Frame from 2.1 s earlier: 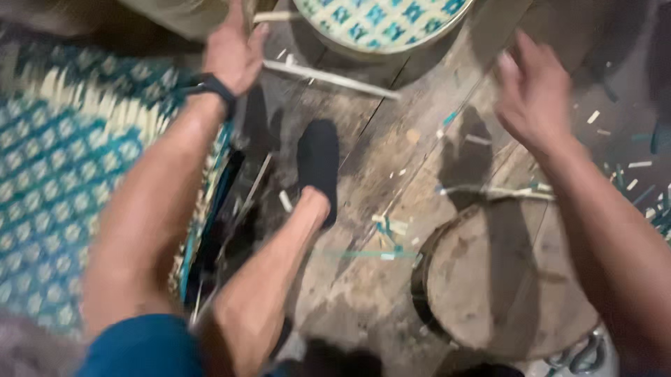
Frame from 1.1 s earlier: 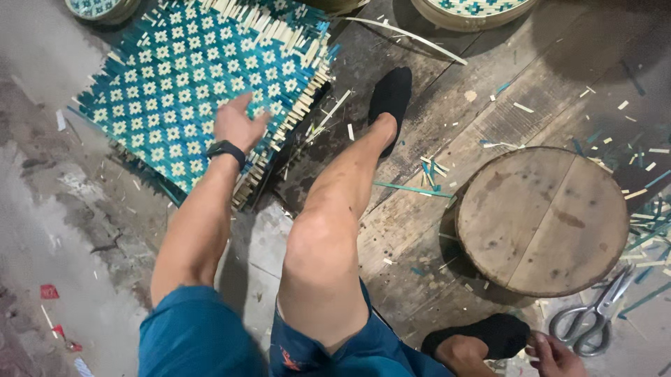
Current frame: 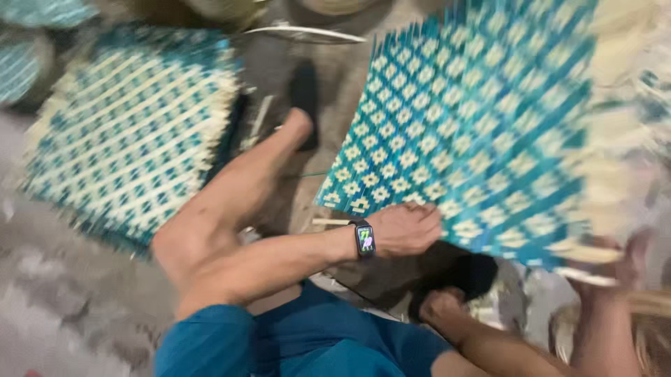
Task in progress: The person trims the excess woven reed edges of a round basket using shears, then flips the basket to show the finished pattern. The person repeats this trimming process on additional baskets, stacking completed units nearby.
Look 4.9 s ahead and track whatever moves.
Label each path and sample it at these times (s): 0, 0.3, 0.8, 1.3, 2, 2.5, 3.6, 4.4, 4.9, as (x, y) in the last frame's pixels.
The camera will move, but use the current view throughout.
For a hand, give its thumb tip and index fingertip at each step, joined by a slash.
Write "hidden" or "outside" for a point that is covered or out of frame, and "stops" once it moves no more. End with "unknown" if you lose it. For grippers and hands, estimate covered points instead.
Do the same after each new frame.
teal woven mat with cream flowers: (477, 131) (456, 140) (465, 139) (464, 134) (440, 126) (437, 111) (500, 156) stops
thin bamboo hoop: hidden hidden hidden hidden hidden outside (567, 281) (518, 306) (543, 270)
left hand: (420, 239)/(428, 223) (399, 180)/(398, 157) (381, 124)/(375, 119) (379, 118)/(374, 114) (369, 106)/(362, 102) (370, 94)/(344, 67) (534, 167)/(531, 197) (502, 148)/(461, 198) (502, 144)/(484, 180)
right hand: (617, 234)/(574, 218) (527, 198)/(526, 198) (524, 212)/(531, 200) (519, 193)/(528, 182) (571, 204)/(596, 202) outside (607, 205)/outside (475, 199)/(514, 203) (553, 169)/(592, 199)

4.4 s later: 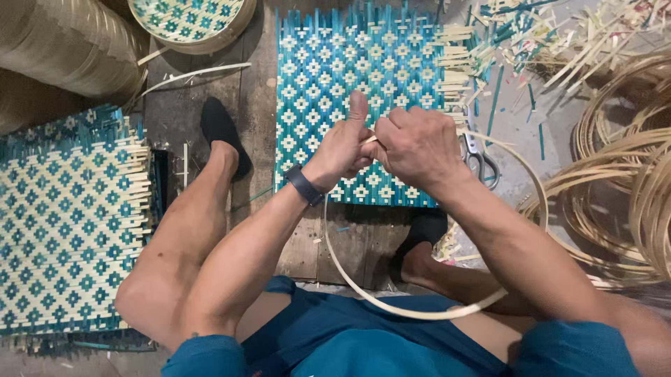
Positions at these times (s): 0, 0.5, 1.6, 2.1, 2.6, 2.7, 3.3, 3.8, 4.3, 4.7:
thin bamboo hoop: (435, 222) (440, 182) (387, 62) (361, 55) (357, 75) (364, 69) (367, 116) (380, 144) (386, 98) (380, 128)
left hand: (354, 95)/(353, 154) (359, 95)/(364, 131) (255, 62)/(273, 97) (247, 78)/(269, 101) (238, 67)/(256, 97) (238, 66)/(254, 99) (255, 70)/(264, 103) (284, 84)/(286, 113) (259, 82)/(299, 97) (279, 106)/(302, 109)
right hand: (363, 149)/(392, 138) (400, 96)/(445, 108) (538, 71)/(477, 85) (449, 126)/(417, 156) (461, 133)/(430, 164) (465, 133)/(433, 158) (488, 84)/(454, 104) (478, 77)/(477, 110) (502, 92)/(485, 125) (483, 94)/(464, 80)

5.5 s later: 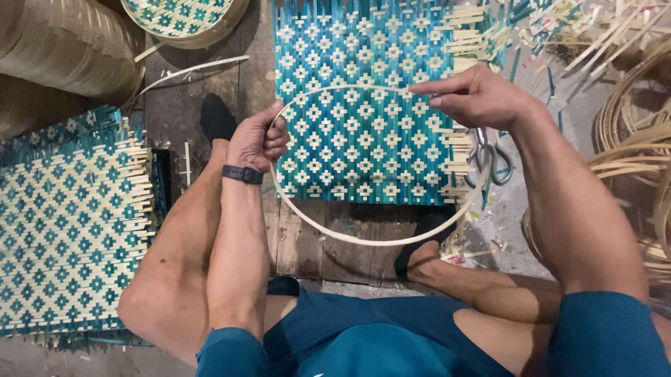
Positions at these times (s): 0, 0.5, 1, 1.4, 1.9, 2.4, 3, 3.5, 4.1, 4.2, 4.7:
teal woven mat with cream flowers: (367, 103) (367, 103) (367, 103) (367, 103) (367, 103) (367, 103) (367, 103) (345, 78) (351, 73) (350, 67) (359, 68)
thin bamboo hoop: (377, 164) (361, 104) (365, 103) (366, 104) (367, 109) (362, 107) (357, 105) (348, 92) (352, 87) (350, 82) (359, 81)
left hand: (278, 101)/(275, 125) (265, 100)/(272, 97) (296, 113)/(292, 99) (296, 121)/(291, 113) (296, 122)/(291, 114) (296, 122)/(291, 113) (291, 124)/(289, 117) (345, 35)/(345, 36) (348, 36)/(350, 33) (349, 34)/(351, 30) (356, 32)/(347, 46)
right hand: (433, 104)/(415, 91) (451, 101)/(448, 90) (439, 104)/(441, 89) (434, 105)/(437, 99) (435, 105)/(437, 102) (431, 104)/(434, 102) (424, 107)/(427, 103) (324, 176)/(323, 138) (326, 154)/(325, 139) (349, 110)/(353, 97) (386, 42)/(384, 39)

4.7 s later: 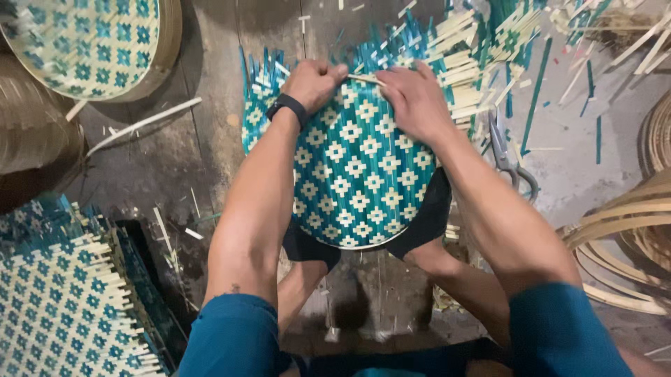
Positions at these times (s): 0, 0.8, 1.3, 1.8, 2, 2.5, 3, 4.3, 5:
teal woven mat with cream flowers: (361, 159) (351, 158) (353, 167) (345, 167) (346, 163) (349, 166) (359, 194) (387, 162) (380, 184)
thin bamboo hoop: (361, 162) (349, 160) (356, 169) (352, 166) (353, 160) (355, 163) (362, 193) (368, 162) (370, 172)
left hand: (344, 67)/(333, 79) (338, 65)/(325, 76) (279, 79)/(268, 64) (267, 120)/(271, 139) (261, 125)/(266, 134) (258, 133)/(279, 153) (233, 148)/(242, 149) (254, 152)/(271, 136) (360, 223)/(365, 201)
right hand: (391, 91)/(386, 84) (406, 84)/(400, 97) (292, 72)/(306, 80) (272, 108)/(303, 96) (263, 117)/(286, 110) (260, 130)/(299, 115) (426, 151)/(434, 131) (505, 132)/(484, 125) (386, 149)/(372, 110)

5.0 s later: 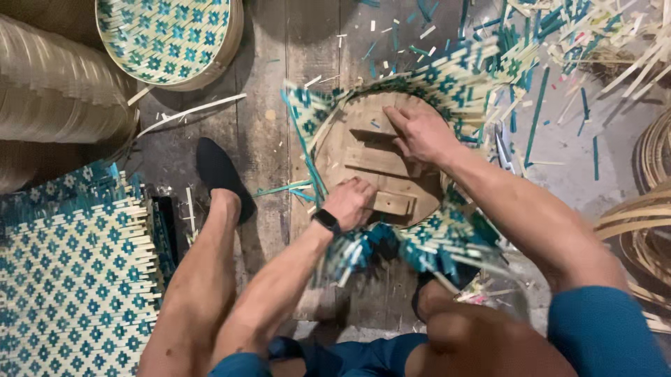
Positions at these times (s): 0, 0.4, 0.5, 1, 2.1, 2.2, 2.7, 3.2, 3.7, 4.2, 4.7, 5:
teal woven mat with cream flowers: (388, 168) (387, 168) (386, 166) (368, 161) (368, 168) (371, 166) (371, 169) (364, 165) (368, 156) (372, 160) (366, 163) (365, 167)
thin bamboo hoop: (380, 157) (382, 158) (383, 155) (373, 157) (379, 163) (381, 161) (380, 170) (380, 169) (382, 175) (383, 182) (381, 183) (379, 186)
round wooden mold: (380, 158) (382, 159) (383, 157) (372, 158) (377, 162) (379, 160) (377, 169) (377, 168) (380, 174) (381, 181) (379, 184) (376, 186)
metal shears: (503, 152) (503, 152) (503, 152) (503, 174) (475, 160) (472, 149) (481, 150) (489, 147) (492, 146) (497, 147) (496, 145) (472, 150)
left hand: (368, 209)/(374, 188) (347, 186)/(355, 174) (344, 184)/(353, 172) (415, 187)/(385, 144) (407, 208)/(400, 156) (406, 209)/(399, 157) (396, 219)/(403, 166) (373, 212)/(400, 183) (370, 214)/(398, 197) (366, 225)/(389, 211) (367, 238)/(375, 194) (419, 164)/(358, 153)
right hand: (395, 141)/(385, 105) (401, 150)/(412, 111) (405, 157)/(419, 119) (489, 203)/(515, 189) (457, 177)/(476, 166) (459, 169)/(473, 161) (458, 163)/(475, 157) (463, 167)/(471, 154) (475, 164)/(487, 154) (467, 167)/(480, 159) (467, 168)/(478, 158) (440, 160)/(461, 155)

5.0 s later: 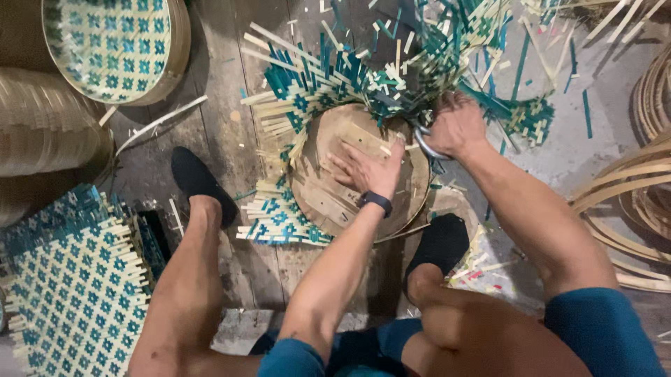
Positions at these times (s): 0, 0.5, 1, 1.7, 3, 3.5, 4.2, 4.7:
teal woven mat with cream flowers: (344, 155) (345, 156) (351, 155) (353, 154) (353, 153) (359, 142) (421, 81) (436, 75)
metal shears: (421, 132) (415, 125) (417, 128) (428, 128) (409, 117) (407, 116) (437, 122) (426, 123)
left hand: (401, 143)/(338, 140) (411, 175)/(353, 141) (412, 189)/(360, 148) (394, 220)/(375, 158) (369, 212)/(386, 172) (362, 210)/(385, 183) (349, 223)/(375, 205) (347, 227)/(372, 209)
right hand: (428, 134)/(451, 124) (436, 127)/(440, 125) (447, 136)/(448, 122) (445, 134)/(453, 128) (428, 126)/(440, 110) (424, 124)/(437, 115) (458, 125)/(454, 118) (444, 131)/(445, 123)

